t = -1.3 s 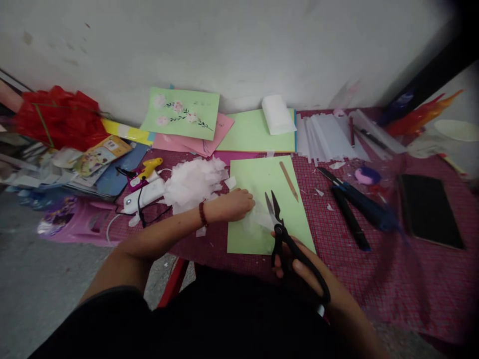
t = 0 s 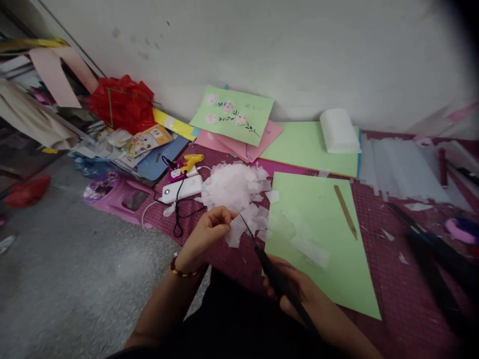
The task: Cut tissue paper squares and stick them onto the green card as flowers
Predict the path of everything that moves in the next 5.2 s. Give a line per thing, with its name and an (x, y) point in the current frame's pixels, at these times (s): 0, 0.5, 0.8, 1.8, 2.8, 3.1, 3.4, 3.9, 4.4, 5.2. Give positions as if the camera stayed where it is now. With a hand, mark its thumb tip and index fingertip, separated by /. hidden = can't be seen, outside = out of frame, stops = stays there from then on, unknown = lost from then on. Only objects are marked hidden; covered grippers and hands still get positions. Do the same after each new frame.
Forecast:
black scissors: (271, 271) (264, 260) (264, 250) (267, 250) (265, 251) (259, 243) (255, 229) (350, 262) (384, 293) (341, 284)
white tissue strip: (239, 224) (230, 221) (231, 210) (234, 213) (226, 202) (231, 203) (229, 196) hidden hidden hidden
white tissue strip: (293, 221) (293, 221) (293, 221) (293, 221) (293, 221) (293, 221) (293, 221) (293, 221) (313, 227) (278, 189)
left hand: (232, 229)/(228, 226) (228, 222)/(224, 220) (227, 215)/(226, 205) (231, 217)/(233, 209) (224, 198)/(222, 204) (232, 202)/(229, 210) (229, 196)/(229, 201) (241, 193)/(244, 189) (299, 222)/(315, 222) (267, 201)/(260, 196)
right hand: (272, 303)/(257, 263) (264, 279)/(253, 255) (268, 271)/(254, 247) (262, 262)/(259, 244) (274, 267)/(260, 249) (256, 256)/(252, 238) (262, 241)/(249, 235) (387, 283)/(325, 260) (428, 324)/(350, 283) (369, 314)/(321, 272)

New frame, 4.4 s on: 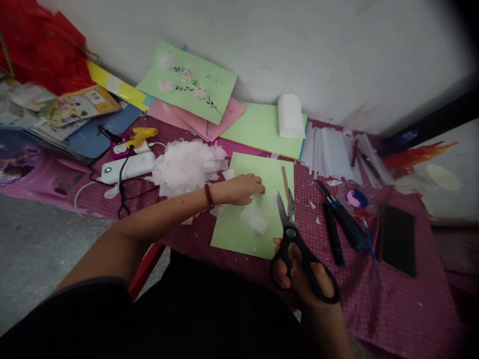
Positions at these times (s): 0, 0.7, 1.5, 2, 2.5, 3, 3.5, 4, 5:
black scissors: (295, 244) (268, 243) (206, 225) (205, 228) (208, 226) (209, 221) (205, 226) (200, 230) (256, 274)
white tissue strip: (259, 201) (225, 166) (184, 190) (177, 175) (189, 185) (182, 191) (182, 189) (178, 189) hidden
white tissue strip: (255, 220) (255, 220) (255, 220) (255, 220) (255, 220) (255, 220) (255, 220) (255, 220) (264, 196)
left hand: (248, 198)/(261, 197) (212, 176)/(207, 172) (175, 197)/(176, 189) (172, 184)/(173, 165) (183, 192)/(186, 172) (173, 195)/(170, 198) (179, 191)/(175, 197) (176, 188)/(172, 194) (258, 195)/(256, 195)
right hand: (314, 259)/(276, 241) (281, 260)/(257, 236) (201, 233)/(202, 232) (204, 240)/(199, 223) (196, 238)/(201, 217) (206, 233)/(204, 219) (204, 237)/(200, 227) (203, 247)/(195, 249) (252, 301)/(236, 253)

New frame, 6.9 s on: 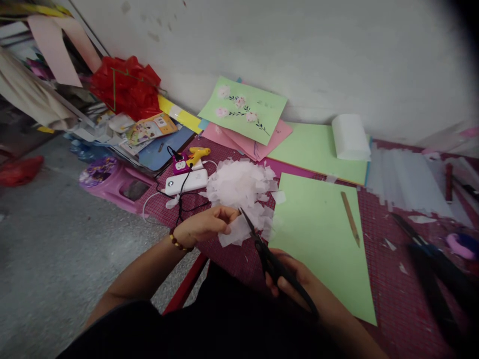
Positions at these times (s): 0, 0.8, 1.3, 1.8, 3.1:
black scissors: (269, 261) (277, 250) (272, 246) (274, 244) (266, 244)
white tissue strip: (236, 230) (249, 214) (249, 212) (240, 202) (247, 202)
left hand: (231, 234)/(228, 230) (247, 210)/(244, 211) (246, 212)/(244, 214) (236, 204)/(234, 206) (248, 202)/(242, 207)
right hand: (277, 279)/(257, 255) (287, 272)/(264, 249) (272, 262)/(262, 246) (283, 261)/(263, 242) (270, 255)/(259, 241)

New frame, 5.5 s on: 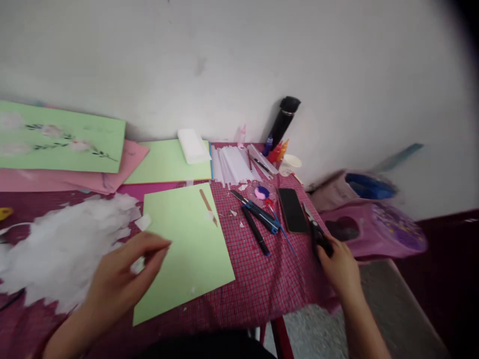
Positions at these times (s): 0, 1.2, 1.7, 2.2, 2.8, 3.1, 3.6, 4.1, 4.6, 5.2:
black scissors: (317, 232) (310, 248) stops
left hand: (171, 245)/(176, 243) (189, 234)/(186, 234) (114, 245)/(118, 245) (156, 225)/(163, 224) (130, 241)/(137, 238) (130, 258)/(134, 254) (91, 289)/(94, 280) (94, 273)/(110, 269) outside (108, 290)/(119, 267)
right hand: (316, 243)/(318, 234) (212, 222)/(209, 216) (236, 193)/(235, 193) (186, 209)/(191, 210) (209, 222)/(205, 222) (233, 211)/(228, 214) (212, 232)/(210, 235) (108, 268)/(103, 268) (169, 232)/(169, 224) (213, 222)/(214, 218)

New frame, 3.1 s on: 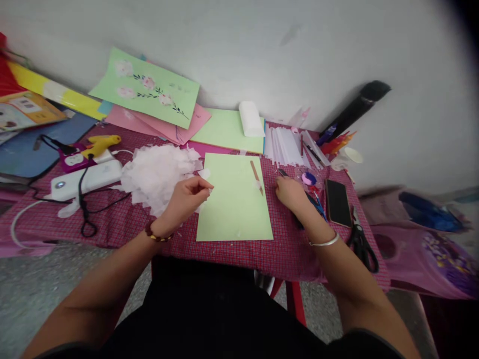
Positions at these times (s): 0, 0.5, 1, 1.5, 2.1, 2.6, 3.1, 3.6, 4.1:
small white tissue scrap: (259, 184) (259, 184) (259, 184) (259, 184) (259, 184) (259, 184) (265, 186) (241, 194) (243, 153)
left hand: (210, 190)/(212, 189) (186, 201)/(186, 197) (190, 190)/(196, 193) (111, 116)/(115, 118) (190, 208)/(195, 197) (208, 240)/(214, 232) (209, 229)/(210, 231) (230, 201)/(232, 188) (170, 160)/(173, 165)
right hand: (281, 186)/(277, 187) (263, 196)/(262, 198) (197, 191)/(194, 190) (239, 181)/(237, 176) (269, 187)/(269, 184) unknown

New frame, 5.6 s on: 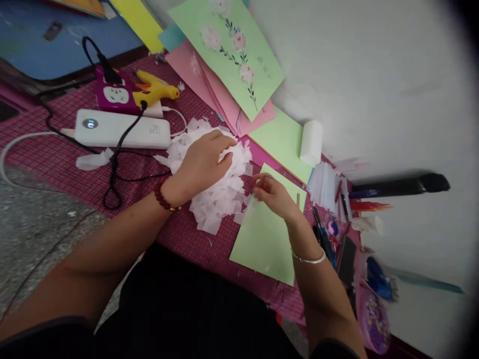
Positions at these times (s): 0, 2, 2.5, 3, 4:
wooden pencil: (298, 201) (290, 208) (305, 208) (299, 208) (296, 205)
yellow glue gun: (155, 91) (166, 92) (129, 33) (230, 67) hidden
left hand: (229, 154)/(236, 148) (200, 112)/(187, 113) (164, 55)/(146, 58) (279, 163)/(267, 154) unknown
right hand: (255, 192)/(251, 188) (287, 217)/(283, 218) (298, 218)/(294, 219) (294, 217)/(290, 217) (292, 217)/(289, 217)

